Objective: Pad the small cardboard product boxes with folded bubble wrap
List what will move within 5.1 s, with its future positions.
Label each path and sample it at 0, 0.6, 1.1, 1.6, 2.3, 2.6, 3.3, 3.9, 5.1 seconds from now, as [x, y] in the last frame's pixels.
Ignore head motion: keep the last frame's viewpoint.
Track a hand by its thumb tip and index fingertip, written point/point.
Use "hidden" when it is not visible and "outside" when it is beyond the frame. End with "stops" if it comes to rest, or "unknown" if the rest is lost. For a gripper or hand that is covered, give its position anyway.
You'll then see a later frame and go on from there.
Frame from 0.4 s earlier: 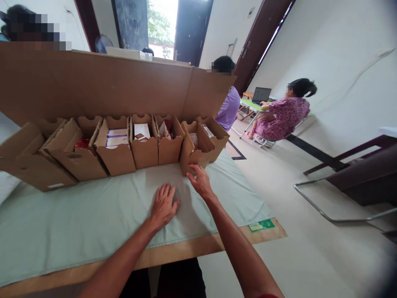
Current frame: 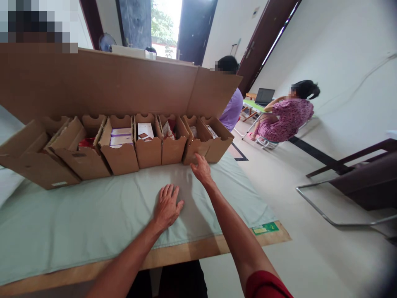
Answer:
small cardboard box with red and white packets: [173, 139] [173, 139] [173, 138] [175, 153] [172, 187] [167, 186] [185, 160] [180, 159] [180, 159]
bubble wrap sheet: [9, 184] [9, 184] [9, 184] [9, 184] [9, 184] [9, 184] [9, 184] outside outside
left hand: [180, 200]/[179, 187] [181, 200]/[178, 187] [181, 200]/[178, 188] [171, 197]/[164, 182] unknown
right hand: [192, 164]/[192, 154] [194, 146]/[196, 139] [189, 142]/[190, 134] [184, 161]/[182, 160] [210, 167]/[203, 165] [197, 171]/[188, 167] [199, 172]/[198, 168] unknown

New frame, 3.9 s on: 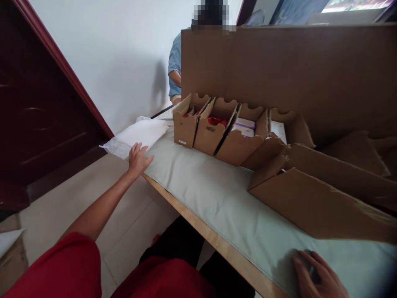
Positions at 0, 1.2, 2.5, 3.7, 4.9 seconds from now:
bubble wrap sheet: [136, 137] [139, 135] [219, 213] [216, 212] [215, 210]
left hand: [152, 157]/[149, 148] [156, 145]/[159, 146] [188, 188]/[187, 191] [189, 189]/[191, 183] [211, 225]/[217, 207]

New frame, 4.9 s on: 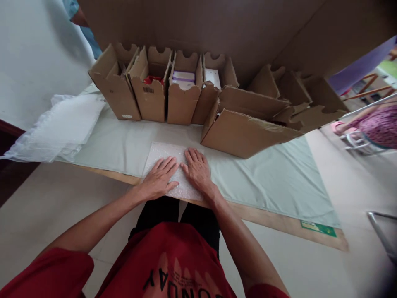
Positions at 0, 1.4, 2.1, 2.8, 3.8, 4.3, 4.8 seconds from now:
bubble wrap sheet: [175, 170] [181, 160] [180, 155] [180, 157] [175, 158] [179, 159] [179, 159]
left hand: [178, 182]/[181, 166] [165, 163]/[161, 165] [158, 154]/[156, 156] [161, 156]/[159, 139] [159, 166]/[162, 154] [157, 156]/[153, 148] [156, 156]/[151, 148]
right hand: [183, 162]/[185, 151] [195, 171]/[197, 174] [201, 165]/[203, 158] [201, 164]/[205, 152] [187, 169]/[189, 155] [197, 174]/[192, 168] [206, 164]/[207, 157]

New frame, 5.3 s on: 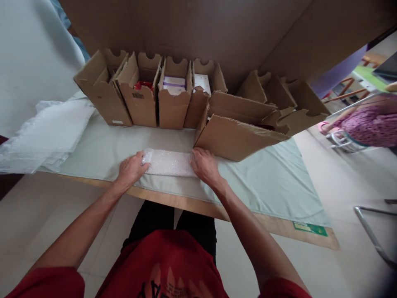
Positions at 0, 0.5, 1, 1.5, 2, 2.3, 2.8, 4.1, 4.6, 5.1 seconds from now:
bubble wrap sheet: [170, 163] [174, 164] [175, 171] [176, 167] [176, 165] [176, 164] [179, 174] [189, 196] [296, 143] [276, 130]
left hand: [147, 163]/[142, 157] [155, 150]/[159, 142] [155, 193]/[172, 185] [165, 185]/[171, 183] [168, 173]/[167, 162] [167, 184]/[175, 177] [166, 179]/[172, 175] [184, 191]/[195, 188] [226, 133]/[235, 122] [219, 140]/[225, 142]
right hand: [193, 161]/[191, 154] [191, 173]/[192, 170] [184, 186]/[190, 173] [192, 190]/[197, 168] [183, 175]/[184, 168] [184, 175]/[186, 166] [183, 184]/[179, 176] [194, 200]/[194, 176] [306, 148]/[303, 141] [288, 126]/[276, 126]

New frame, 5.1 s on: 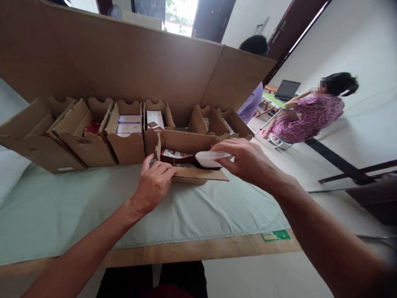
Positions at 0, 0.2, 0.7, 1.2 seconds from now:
bubble wrap sheet: [211, 158] [193, 163] [189, 162] [186, 164]
right hand: [217, 154]/[211, 154] [202, 161]/[198, 163] [196, 162]/[192, 161] [190, 163]/[186, 165]

